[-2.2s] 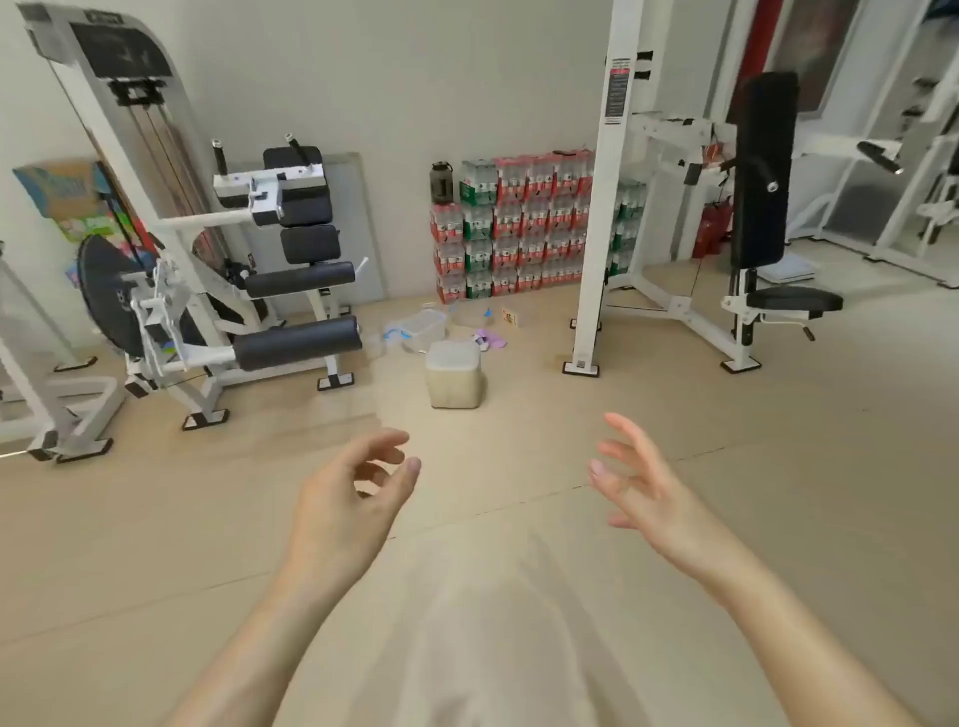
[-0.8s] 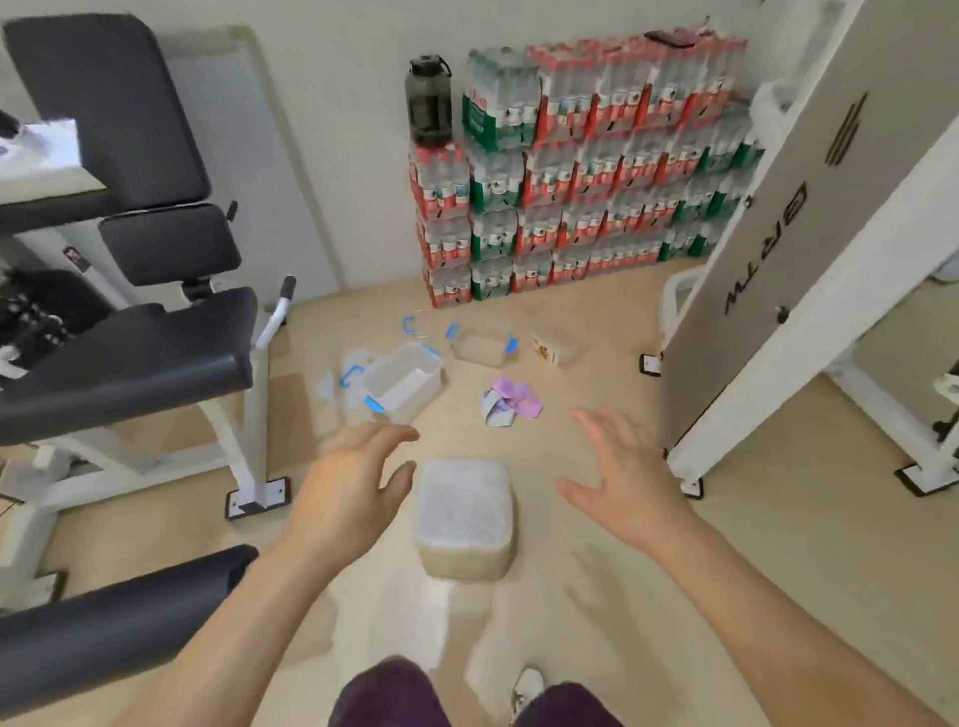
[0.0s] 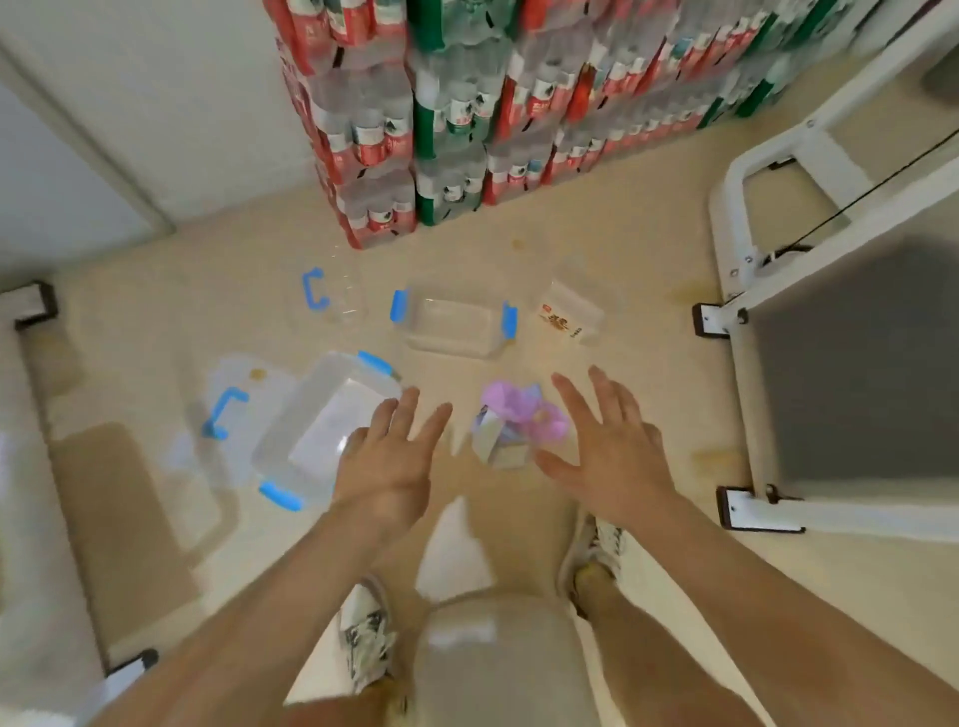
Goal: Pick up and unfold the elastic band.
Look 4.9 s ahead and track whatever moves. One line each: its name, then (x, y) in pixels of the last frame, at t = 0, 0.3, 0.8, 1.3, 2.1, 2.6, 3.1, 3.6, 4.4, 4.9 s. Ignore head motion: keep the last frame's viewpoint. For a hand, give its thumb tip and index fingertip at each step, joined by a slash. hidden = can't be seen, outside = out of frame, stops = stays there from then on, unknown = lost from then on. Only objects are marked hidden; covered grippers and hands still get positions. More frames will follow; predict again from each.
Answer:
blue elastic band: (509, 430) (509, 430) (491, 417) (473, 394) (462, 442) (497, 426) (490, 401) (530, 369) (463, 371) (428, 452)
pink elastic band: (524, 408) (524, 408) (519, 442) (539, 373) (534, 328) (590, 366) (565, 404) stops
pale gray elastic band: (494, 441) (491, 436) (497, 454) (464, 336) (444, 382) (513, 386) (513, 353) (531, 342) (527, 336) (482, 368)
left hand: (411, 463)/(443, 394) (476, 442)/(483, 424) (496, 425)/(493, 412) (451, 370)/(471, 366) (452, 398)/(482, 379) (519, 395)/(535, 378) (534, 375)/(517, 328) (533, 390)/(521, 367) (418, 335)/(420, 360) (450, 461)/(444, 455)
right hand: (537, 448)/(559, 369) (506, 420)/(489, 390) (497, 408)/(488, 399) (502, 363)/(502, 354) (548, 334)/(536, 338) (612, 334)/(610, 303) (522, 382)/(518, 384) (532, 360)/(525, 366) (525, 346)/(532, 357) (482, 375)/(473, 351)

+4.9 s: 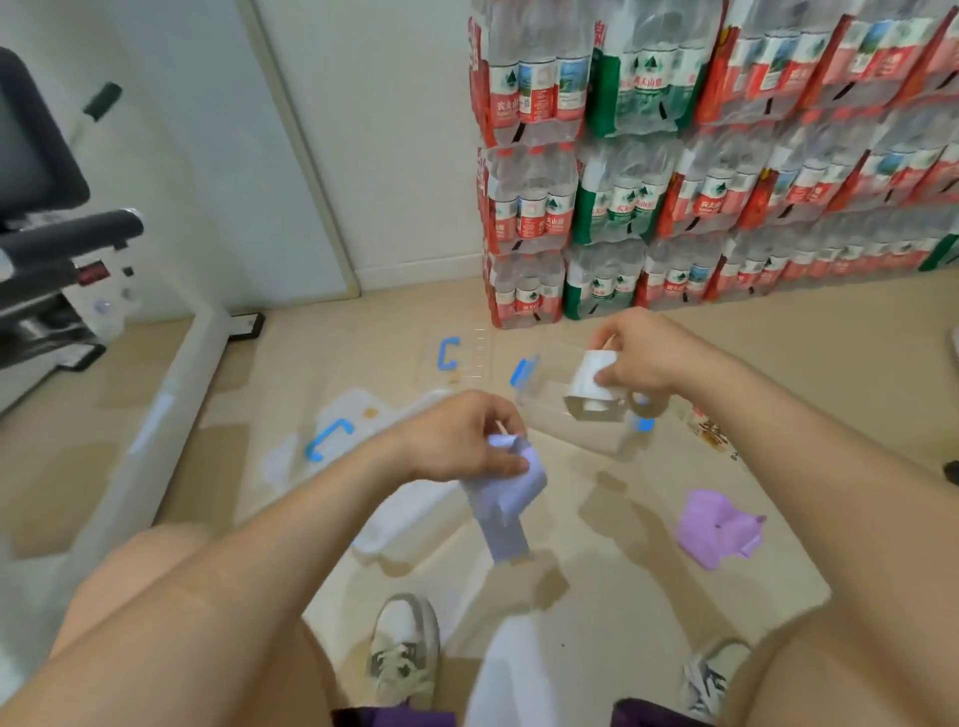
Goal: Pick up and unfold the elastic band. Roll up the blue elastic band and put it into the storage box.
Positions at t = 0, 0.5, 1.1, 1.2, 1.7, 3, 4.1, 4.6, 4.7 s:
blue elastic band: (505, 492) (446, 609) (446, 609) (446, 609) (446, 609) (379, 519) (337, 340) (348, 364) (369, 389)
pale gray elastic band: (598, 385) (534, 379) (613, 464) (490, 476) stops
left hand: (526, 463)/(519, 451) (512, 456)/(507, 391) (575, 455)/(595, 425) (571, 484)/(593, 443) (439, 536)/(466, 530) (351, 465)/(356, 470) (311, 247)/(313, 252) (328, 243)/(332, 245) (324, 251)/(331, 251)
right hand: (595, 376)/(589, 350) (554, 387)/(532, 353) (666, 441)/(652, 418) (664, 452)/(651, 435) (533, 529)/(524, 515) (368, 494)/(347, 492) (336, 232)/(299, 268) (343, 259)/(335, 256) (347, 265)/(341, 262)

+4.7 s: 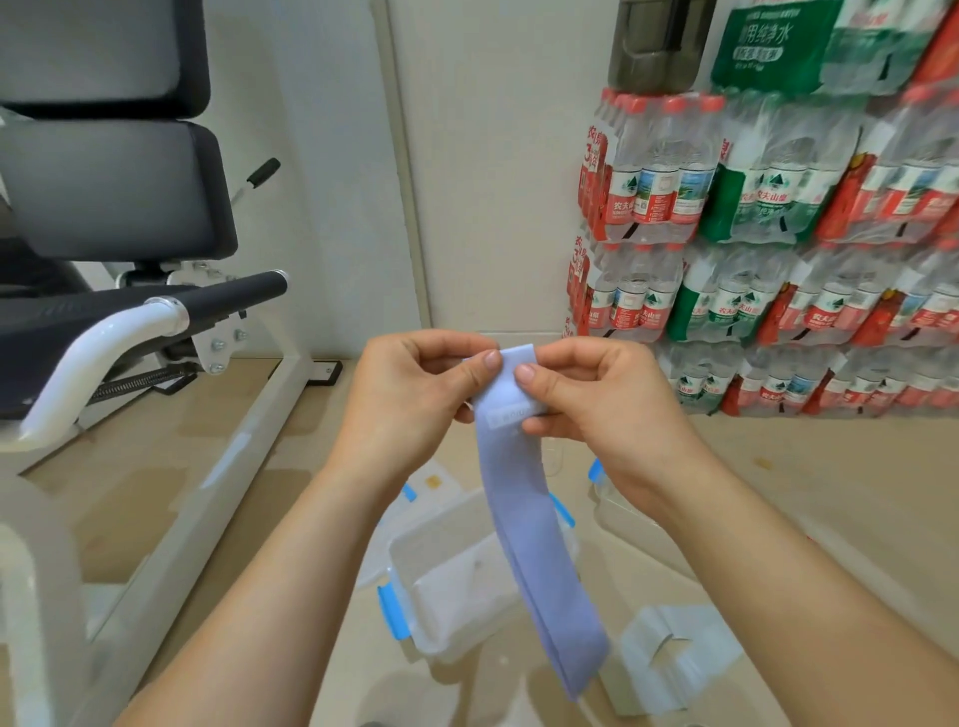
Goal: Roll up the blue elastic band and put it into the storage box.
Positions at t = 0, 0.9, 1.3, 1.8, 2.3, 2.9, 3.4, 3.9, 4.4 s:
blue elastic band: (527, 510) (530, 523) (517, 419) (519, 510) (520, 431) (514, 468) (531, 501) (517, 446) (531, 499)
left hand: (495, 351)/(501, 352) (499, 378)/(515, 383) (506, 376)/(508, 358) (496, 368)/(516, 353) (516, 386)/(510, 368) (505, 388)/(499, 381) (507, 392)/(516, 383) (517, 388)/(516, 379) (525, 405)/(516, 384)
right hand: (516, 369)/(510, 365) (528, 377)/(504, 380) (536, 370)/(525, 362) (538, 359)/(528, 354) (537, 373)/(525, 367) (524, 389)/(522, 372) (529, 394)/(526, 384) (529, 392)/(524, 381) (528, 398)/(529, 363)

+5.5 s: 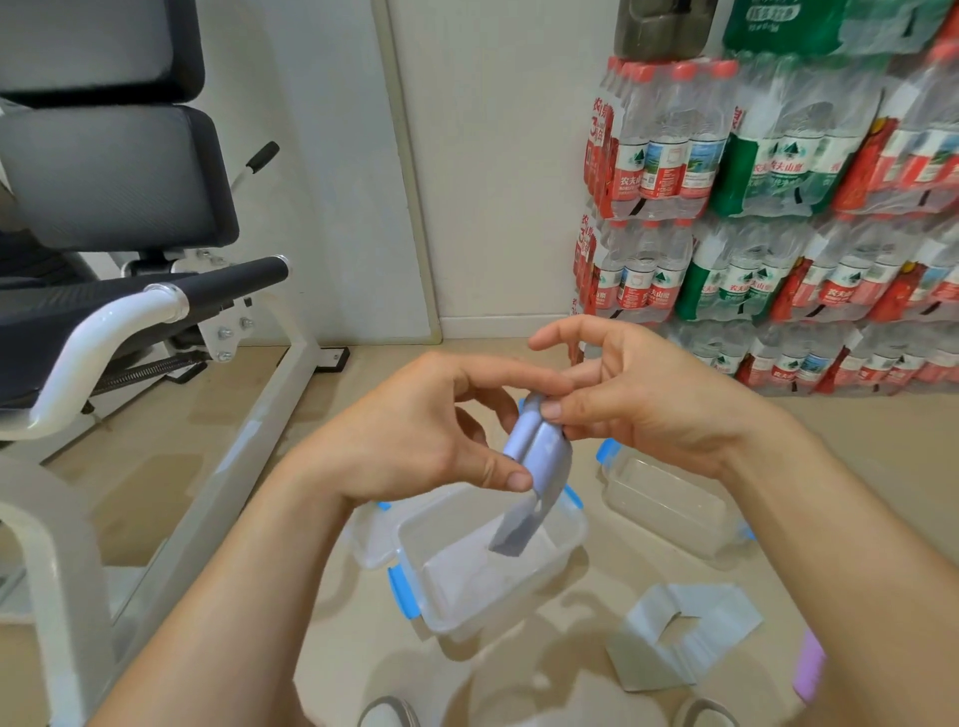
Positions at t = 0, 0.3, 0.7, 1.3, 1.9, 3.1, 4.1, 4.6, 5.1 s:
blue elastic band: (536, 465) (543, 491) (526, 450) (518, 496) (509, 462) (526, 452) (538, 424) (525, 426) (510, 449)
left hand: (530, 489)/(577, 386) (523, 491)/(567, 390) (515, 380)/(511, 328) (504, 387)/(503, 373) (491, 390)/(497, 379) (540, 466)/(559, 369) (517, 390)/(522, 362) (504, 387)/(495, 369) (502, 405)/(495, 376)
right hand: (538, 423)/(522, 353) (530, 420)/(506, 383) (528, 372)/(524, 354) (518, 378)/(511, 378) (521, 387)/(518, 375) (517, 395)/(498, 354) (513, 381)/(520, 352) (517, 374)/(516, 360) (514, 397)/(523, 377)

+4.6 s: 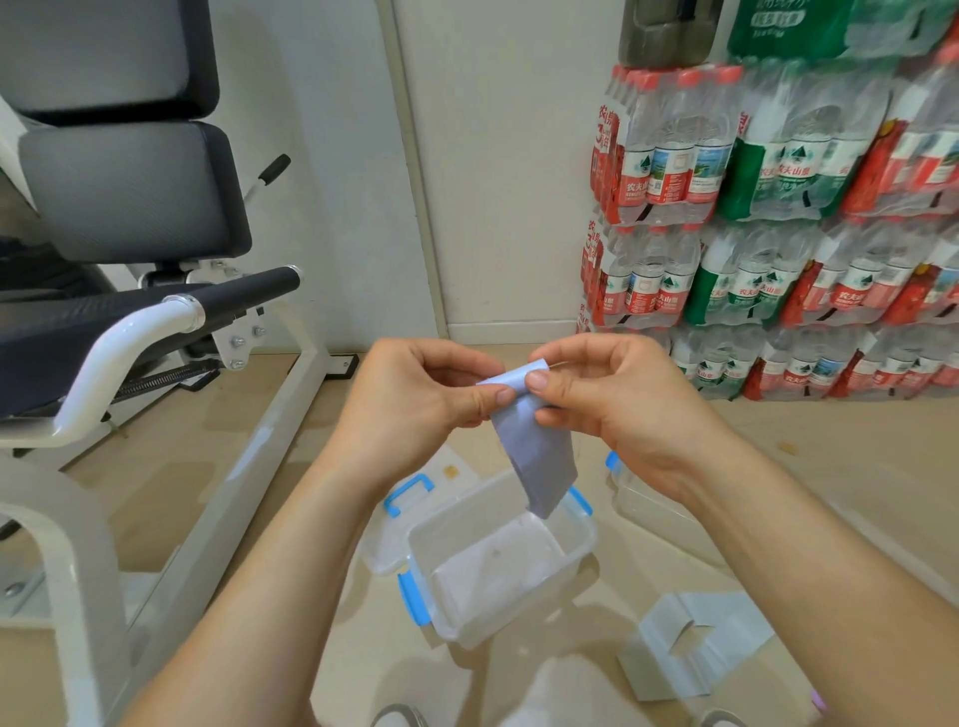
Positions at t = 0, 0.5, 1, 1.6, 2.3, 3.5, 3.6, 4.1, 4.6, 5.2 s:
blue elastic band: (533, 432) (519, 455) (533, 458) (512, 476) (523, 460) (559, 489) (559, 494) (541, 460) (531, 456) (517, 455)
left hand: (513, 394)/(503, 376) (511, 411)/(504, 382) (512, 444)/(528, 393) (504, 445)/(507, 411) (529, 403)/(535, 384) (528, 505)/(564, 411) (527, 504)/(565, 414) (517, 397)/(524, 390) (520, 410)/(515, 379) (517, 410)/(503, 382)
right hand: (526, 380)/(524, 367) (523, 404)/(531, 384) (525, 416)/(522, 369) (509, 426)/(514, 408) (528, 403)/(537, 370) (528, 447)/(504, 417) (510, 439)/(500, 415) (519, 398)/(527, 377) (530, 381)/(521, 380) (521, 392)/(520, 386)

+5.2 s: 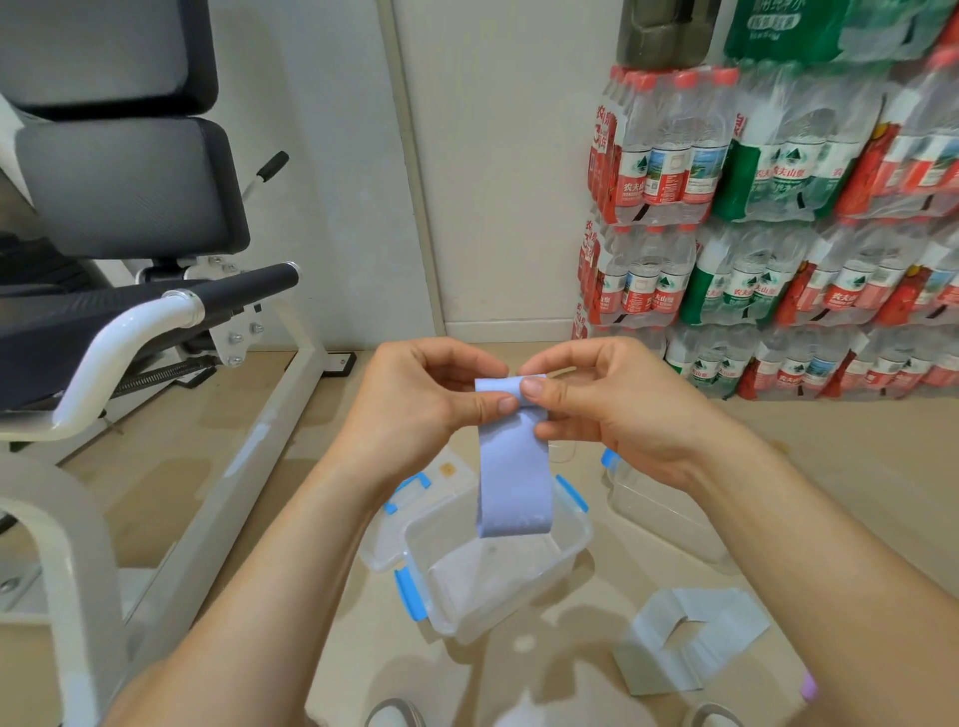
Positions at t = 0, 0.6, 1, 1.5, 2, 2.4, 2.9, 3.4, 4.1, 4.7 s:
blue elastic band: (514, 450) (518, 432) (534, 432) (534, 437) (539, 453) (541, 443) (527, 424) (539, 460) (536, 422) (532, 395)
left hand: (514, 406)/(501, 377) (518, 422)/(516, 377) (524, 385)/(519, 376) (538, 468)/(562, 362) (527, 480)/(559, 365) (535, 481)/(555, 380) (541, 463)/(554, 363) (511, 500)/(555, 404) (521, 388)/(522, 380) (515, 365)/(506, 365)
right hand: (518, 388)/(517, 382) (524, 395)/(516, 365) (525, 385)/(523, 359) (531, 391)/(511, 365) (510, 404)/(506, 392) (525, 388)/(515, 372) (543, 383)/(519, 354) (524, 413)/(510, 387) (523, 355)/(508, 386) (527, 380)/(547, 347)

